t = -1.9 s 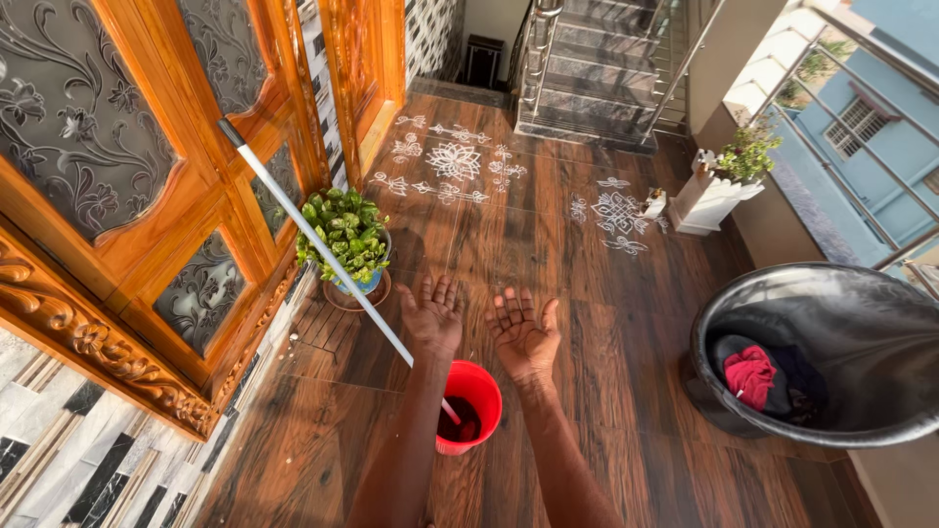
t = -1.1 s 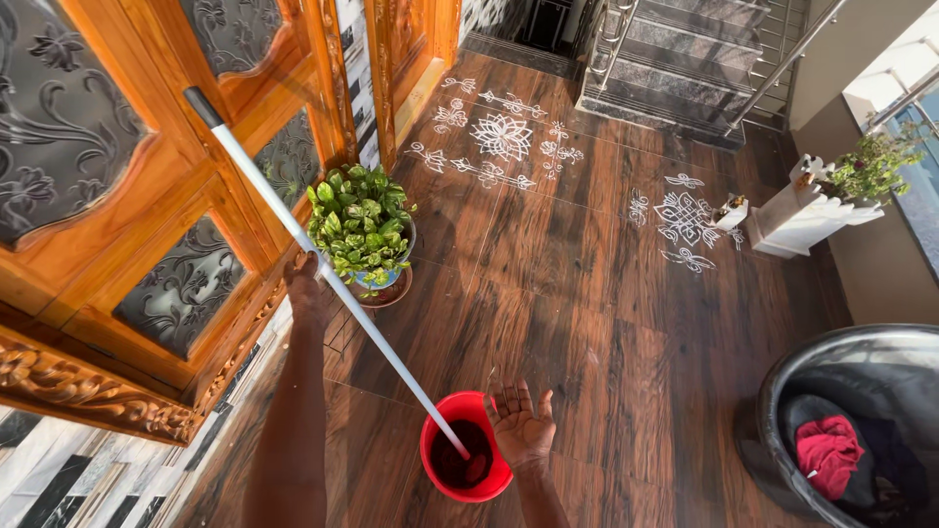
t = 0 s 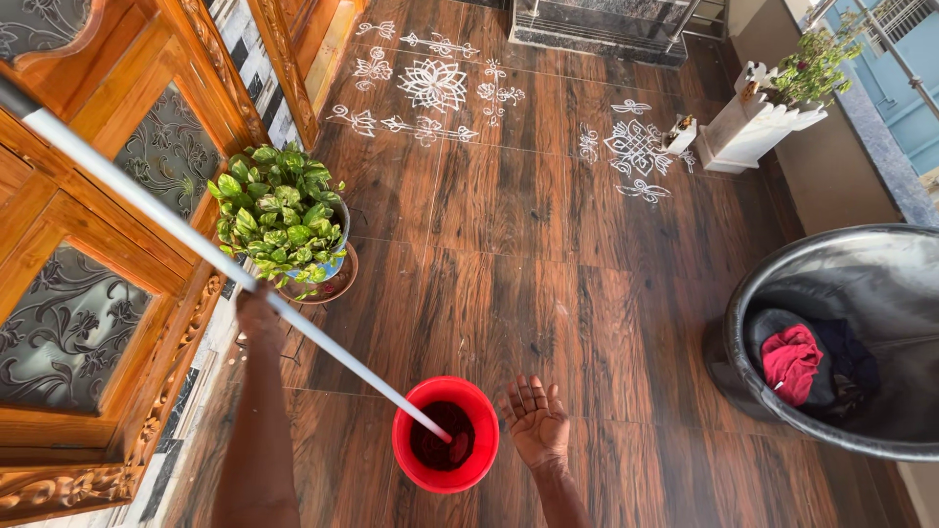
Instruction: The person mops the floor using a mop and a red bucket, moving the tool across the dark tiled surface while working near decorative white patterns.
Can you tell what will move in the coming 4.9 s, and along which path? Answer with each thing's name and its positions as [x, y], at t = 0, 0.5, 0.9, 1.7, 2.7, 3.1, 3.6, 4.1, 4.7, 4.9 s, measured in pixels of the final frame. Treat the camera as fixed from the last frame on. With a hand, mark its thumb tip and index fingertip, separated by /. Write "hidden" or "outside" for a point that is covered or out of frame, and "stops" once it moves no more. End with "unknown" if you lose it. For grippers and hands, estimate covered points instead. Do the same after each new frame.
string mop with grey handle: [301, 323] [444, 366] [505, 346] [497, 349] [387, 439] [369, 486] [344, 473] [340, 473] [308, 482] [305, 487]
left hand: [263, 280]/[266, 283] [468, 355]/[461, 374] [553, 348]/[539, 370] [503, 434]/[494, 406] [463, 440]/[457, 457] [475, 486]/[461, 504] [443, 466]/[441, 478] [451, 459]/[439, 478] [427, 460]/[422, 476] [420, 471]/[419, 476]
right hand: [556, 387]/[532, 377] [497, 387]/[487, 375] [471, 412]/[469, 395] [472, 378]/[480, 390] [492, 422]/[451, 415] [483, 433]/[447, 425] [482, 429]/[449, 423] [472, 424]/[447, 428] [491, 440]/[463, 419] [499, 429]/[463, 410]

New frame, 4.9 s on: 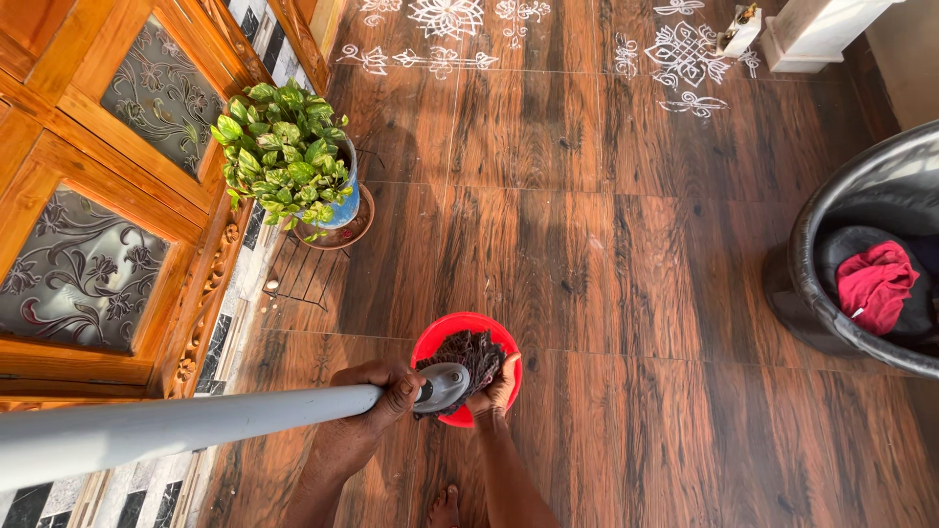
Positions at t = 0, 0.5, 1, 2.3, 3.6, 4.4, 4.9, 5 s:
string mop with grey handle: [323, 405] [345, 371] [386, 349] [812, 257] [652, 61] outside outside outside
left hand: [414, 382]/[417, 387] [427, 365]/[428, 384] [459, 363]/[455, 378] [769, 242]/[754, 246] [704, 94]/[688, 97] outside outside outside
right hand: [518, 353]/[483, 336] [482, 349]/[473, 346] [474, 345]/[481, 349] unknown

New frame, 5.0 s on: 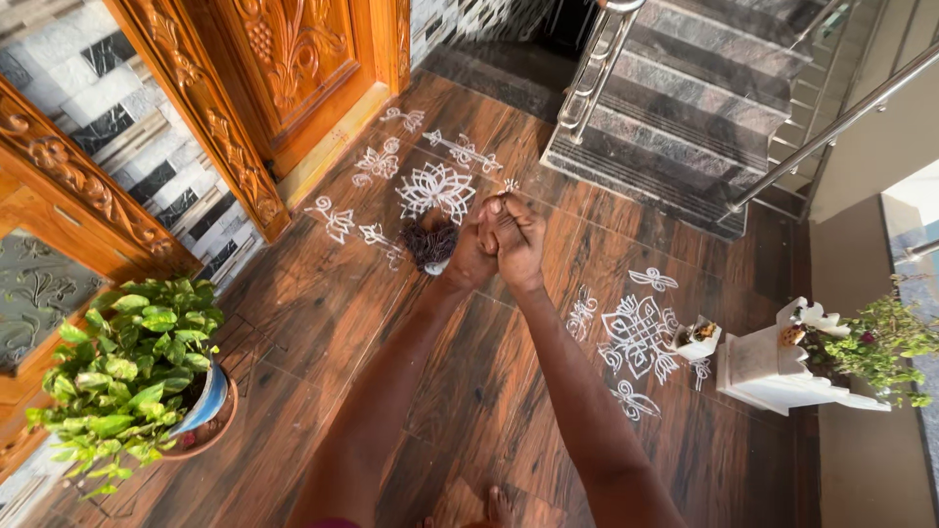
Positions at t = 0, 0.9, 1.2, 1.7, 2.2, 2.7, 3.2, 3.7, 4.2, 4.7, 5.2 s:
string mop with grey handle: [448, 249] [489, 284] [457, 283] [439, 276] [420, 285] [387, 267] [399, 277] [371, 279] [347, 254] [342, 269] [360, 242]
left hand: [519, 246]/[511, 231] [569, 322]/[563, 310] [533, 329]/[520, 318] [512, 298]/[496, 290] [504, 306]/[488, 298] [461, 283]/[452, 275] [467, 280]/[456, 280] [430, 303]/[421, 294] [406, 293]/[400, 287] [395, 296]/[385, 305] [435, 263]/[427, 253]
right hand: [496, 205]/[484, 219] [556, 301]/[569, 298] [505, 315]/[517, 322] [489, 309]/[492, 310] [480, 309]/[489, 315] [435, 290]/[447, 293] [451, 301]/[456, 295] [412, 313]/[414, 301] [395, 299]/[395, 289] [374, 318]/[380, 312] [428, 264]/[421, 266]

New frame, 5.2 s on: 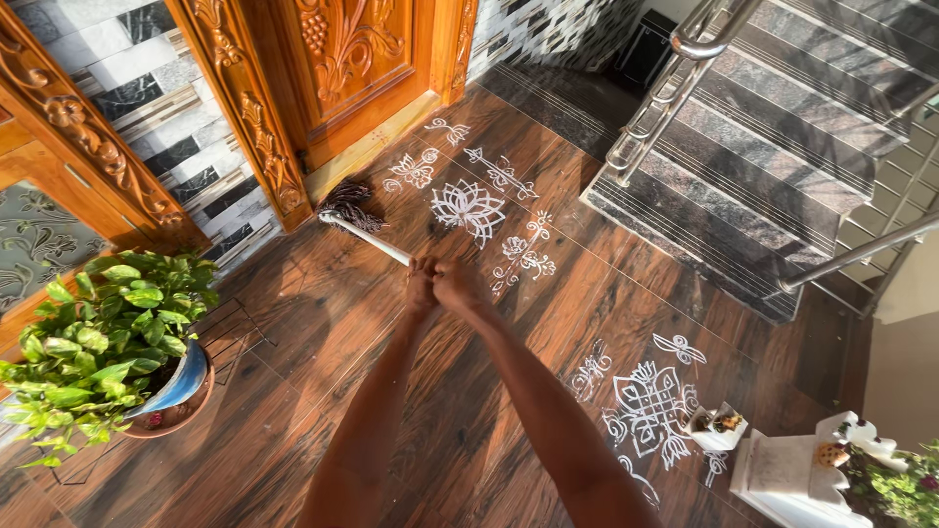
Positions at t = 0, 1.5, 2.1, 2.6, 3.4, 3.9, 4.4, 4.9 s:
string mop with grey handle: [379, 243] [528, 327] [532, 327] [557, 352] [589, 332] [606, 308] [653, 339] [636, 314]
left hand: [454, 278]/[448, 266] [574, 385]/[560, 379] [575, 390]/[570, 366] [654, 412]/[631, 407] [688, 425]/[668, 430] [669, 386]/[649, 386] [754, 426]/[727, 423] [685, 390]/[671, 382]
right hand: [443, 281]/[437, 281] [544, 389]/[547, 395] [554, 393]/[542, 410] [671, 388]/[641, 419] [684, 405]/[666, 433] [654, 358]/[644, 387] [794, 406]/[764, 429] [675, 358]/[663, 379]

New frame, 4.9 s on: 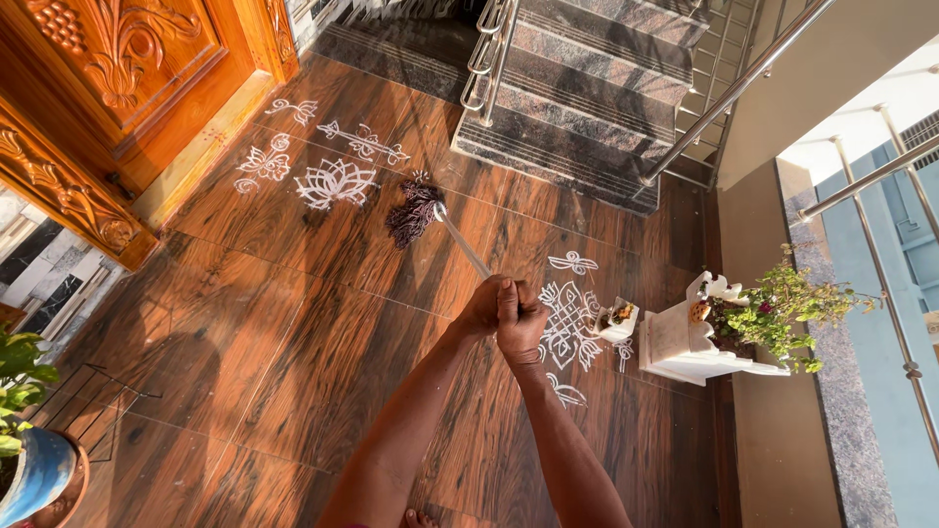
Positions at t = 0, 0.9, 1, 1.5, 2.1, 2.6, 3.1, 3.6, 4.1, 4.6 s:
string mop with grey handle: [469, 252] [474, 240] [476, 246] [467, 203] [424, 178] [408, 220] [395, 216] [372, 213] [353, 186] [335, 215]
left hand: [529, 307]/[516, 304] [521, 306]/[507, 302] [526, 313]/[514, 308] [525, 267]/[512, 260] [468, 243]/[454, 242] [477, 277]/[462, 275] [463, 264]/[453, 263] [438, 266]/[428, 261] [421, 230]/[415, 225] [416, 267]/[413, 254]
right hand: [508, 281]/[505, 304] [508, 280]/[505, 303] [513, 286]/[507, 308] [520, 234]/[517, 258] [455, 199]/[452, 223] [464, 235]/[464, 259] [431, 250]/[431, 260] [413, 238]/[414, 247] [392, 206]/[391, 215] [384, 244]/[386, 254]

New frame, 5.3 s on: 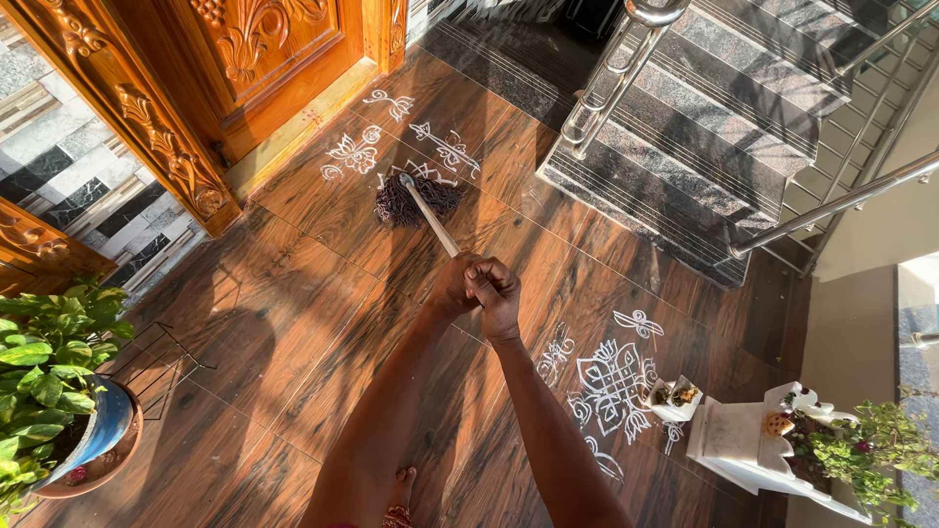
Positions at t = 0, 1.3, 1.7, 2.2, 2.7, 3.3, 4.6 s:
string mop with grey handle: [437, 227] [405, 209] [432, 222] [461, 246] [433, 206] [446, 246] [435, 253]
left hand: [492, 289]/[490, 283] [442, 261]/[430, 264] [501, 285]/[492, 280] [541, 316]/[529, 310] [484, 275]/[481, 269] [511, 295]/[494, 287] [478, 291]/[455, 298]
right hand: [472, 269]/[472, 279] [408, 261]/[409, 265] [474, 268]/[472, 271] [522, 298]/[522, 306] [464, 243]/[462, 254] [502, 280]/[495, 291] [449, 312]/[440, 320]

